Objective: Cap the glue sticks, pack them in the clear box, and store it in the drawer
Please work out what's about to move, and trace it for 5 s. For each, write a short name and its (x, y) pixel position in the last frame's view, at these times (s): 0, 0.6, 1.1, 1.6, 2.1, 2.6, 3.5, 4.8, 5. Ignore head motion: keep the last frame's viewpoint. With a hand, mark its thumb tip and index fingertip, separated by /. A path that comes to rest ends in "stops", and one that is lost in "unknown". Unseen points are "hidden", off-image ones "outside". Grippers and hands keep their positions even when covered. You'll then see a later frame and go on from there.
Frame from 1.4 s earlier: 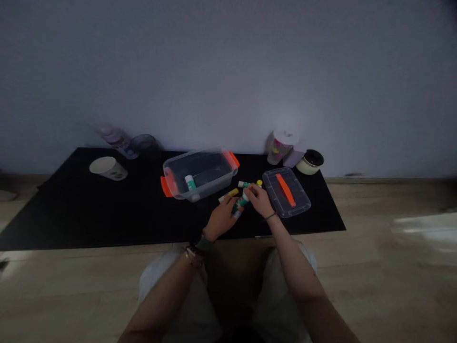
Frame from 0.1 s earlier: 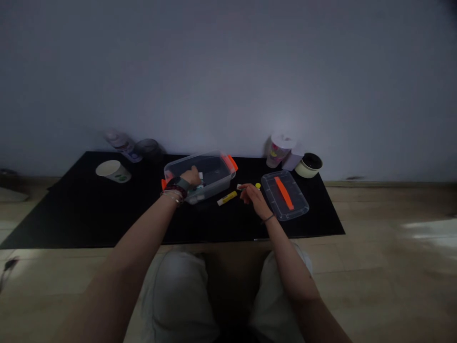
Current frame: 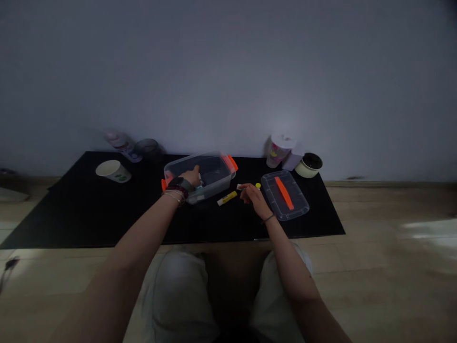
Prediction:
green and white glue stick: (243, 189) (243, 189) (243, 189) (243, 189) (243, 189) (246, 191) (237, 202) (231, 213) (237, 204)
white glue stick cap: hidden (244, 195) (244, 195) (236, 197) (231, 195) (227, 193) (230, 198) (226, 212) (233, 199)
left hand: (199, 185)/(198, 173) (214, 173)/(211, 167) (232, 206)/(234, 203) (238, 202)/(236, 198) (235, 197)/(231, 194) (229, 193)/(227, 191) (226, 193)/(230, 191) (223, 185)/(237, 191) (222, 186)/(230, 187)
right hand: (246, 187)/(239, 189) (252, 184)/(249, 187) (246, 200)/(244, 191) (235, 202)/(237, 196) (247, 197)/(246, 186) (247, 197)/(250, 192) (235, 206)/(237, 200) (229, 217)/(231, 212) (233, 208)/(235, 205)

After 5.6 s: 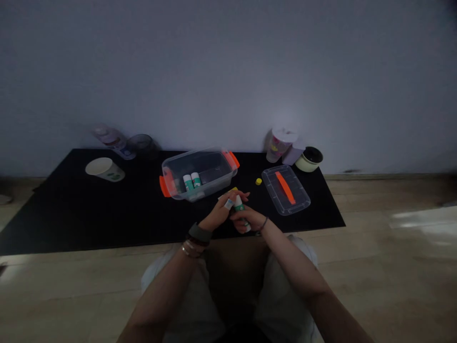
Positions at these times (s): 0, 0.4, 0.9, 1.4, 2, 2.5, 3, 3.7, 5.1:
green and white glue stick: (240, 209) (241, 204) (241, 212) (242, 206) (226, 184) (207, 175) (205, 176) stops
white glue stick cap: (238, 200) (238, 196) (239, 203) (238, 200) (216, 171) (204, 166) (203, 169) (201, 173) (201, 173)
left hand: (236, 193)/(244, 198) (237, 194)/(243, 190) (238, 201)/(247, 195) (240, 202)/(245, 193) (223, 180)/(218, 166) (210, 167)/(203, 163) unknown
right hand: (228, 219)/(235, 217) (226, 210)/(234, 212) (231, 222)/(235, 218) (230, 219)/(236, 214) (238, 204)/(230, 197) (240, 202)/(231, 197) (237, 204)/(229, 198) (260, 181)/(260, 181) (248, 184)/(250, 186)

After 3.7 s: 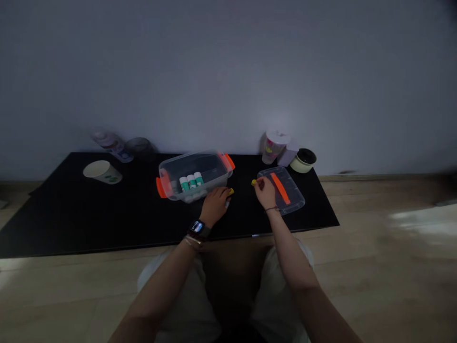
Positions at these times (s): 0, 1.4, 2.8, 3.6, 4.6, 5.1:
yellow glue stick: (229, 192) (229, 192) (233, 201) (238, 199) (226, 177) (208, 174)
yellow glue stick cap: (254, 182) hidden hidden (242, 196) (230, 172) (209, 167)
left hand: (227, 199)/(232, 192) (230, 191)/(227, 191) (238, 202)/(237, 208) (238, 204)/(238, 200) (227, 183)/(226, 178) (212, 173)/(207, 173)
right hand: (256, 183)/(256, 182) (243, 185)/(245, 187) (238, 189)/(240, 199) (242, 189)/(241, 198) (250, 178)/(247, 175) (239, 183)/(241, 179)

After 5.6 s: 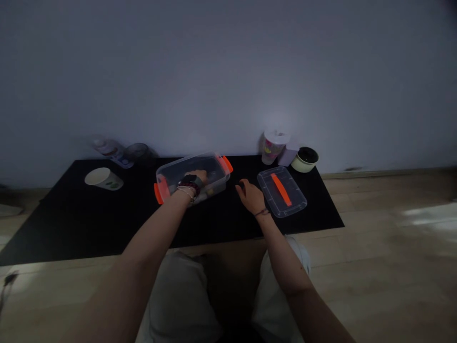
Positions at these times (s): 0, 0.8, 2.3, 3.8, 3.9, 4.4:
clear box with orange latches: (194, 179) (193, 181) (229, 193) (235, 194) stops
clear lid with orange handle: (282, 191) (282, 190) (256, 184) (234, 189) stops
left hand: (211, 182)/(206, 181) (197, 198)/(197, 191) (224, 212)/(226, 207) (205, 180)/(204, 169) (216, 175)/(214, 162) (231, 178)/(228, 165)
right hand: (237, 187)/(239, 184) (267, 186)/(268, 184) (269, 188)/(266, 178) (234, 189)/(240, 168) stops

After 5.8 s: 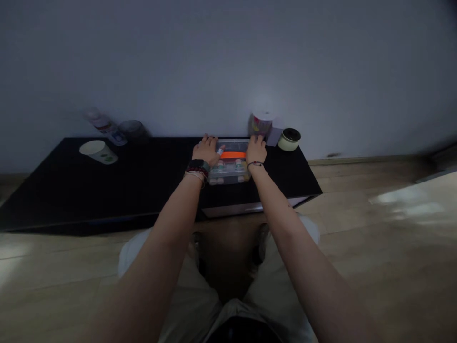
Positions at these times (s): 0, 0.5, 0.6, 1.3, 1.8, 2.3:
right hand: (252, 144)/(252, 139) (250, 145)/(254, 144) (250, 146)/(255, 144) (253, 144)/(252, 142) (254, 145)/(252, 141) (228, 151)/(231, 146)

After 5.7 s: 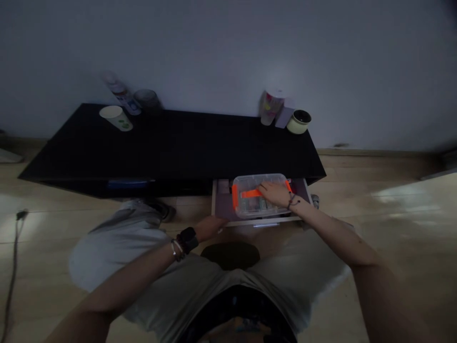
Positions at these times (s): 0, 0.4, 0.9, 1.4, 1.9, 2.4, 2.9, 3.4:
clear box with orange latches: (261, 197) (245, 204) (241, 207) (241, 203) (241, 203) hidden hidden hidden
clear lid with orange handle: (261, 192) (245, 200) (241, 204) (241, 200) (241, 200) hidden hidden hidden
white-fronted drawer: (265, 215) (264, 214) (265, 213) (265, 210) (264, 194) (262, 185) stops
left hand: (221, 230)/(229, 226) (220, 234)/(229, 228) (222, 235)/(230, 229) (220, 224)/(230, 207) (221, 198)/(227, 179) (213, 180)/(221, 170) (211, 180)/(221, 169) (221, 178)/(229, 171)
right hand: (264, 192)/(257, 193) (247, 199)/(244, 198) (242, 204)/(238, 204) (237, 212)/(234, 197) (247, 198)/(242, 178) (248, 180)/(246, 167) (249, 179)/(247, 167) (248, 189)/(241, 181)

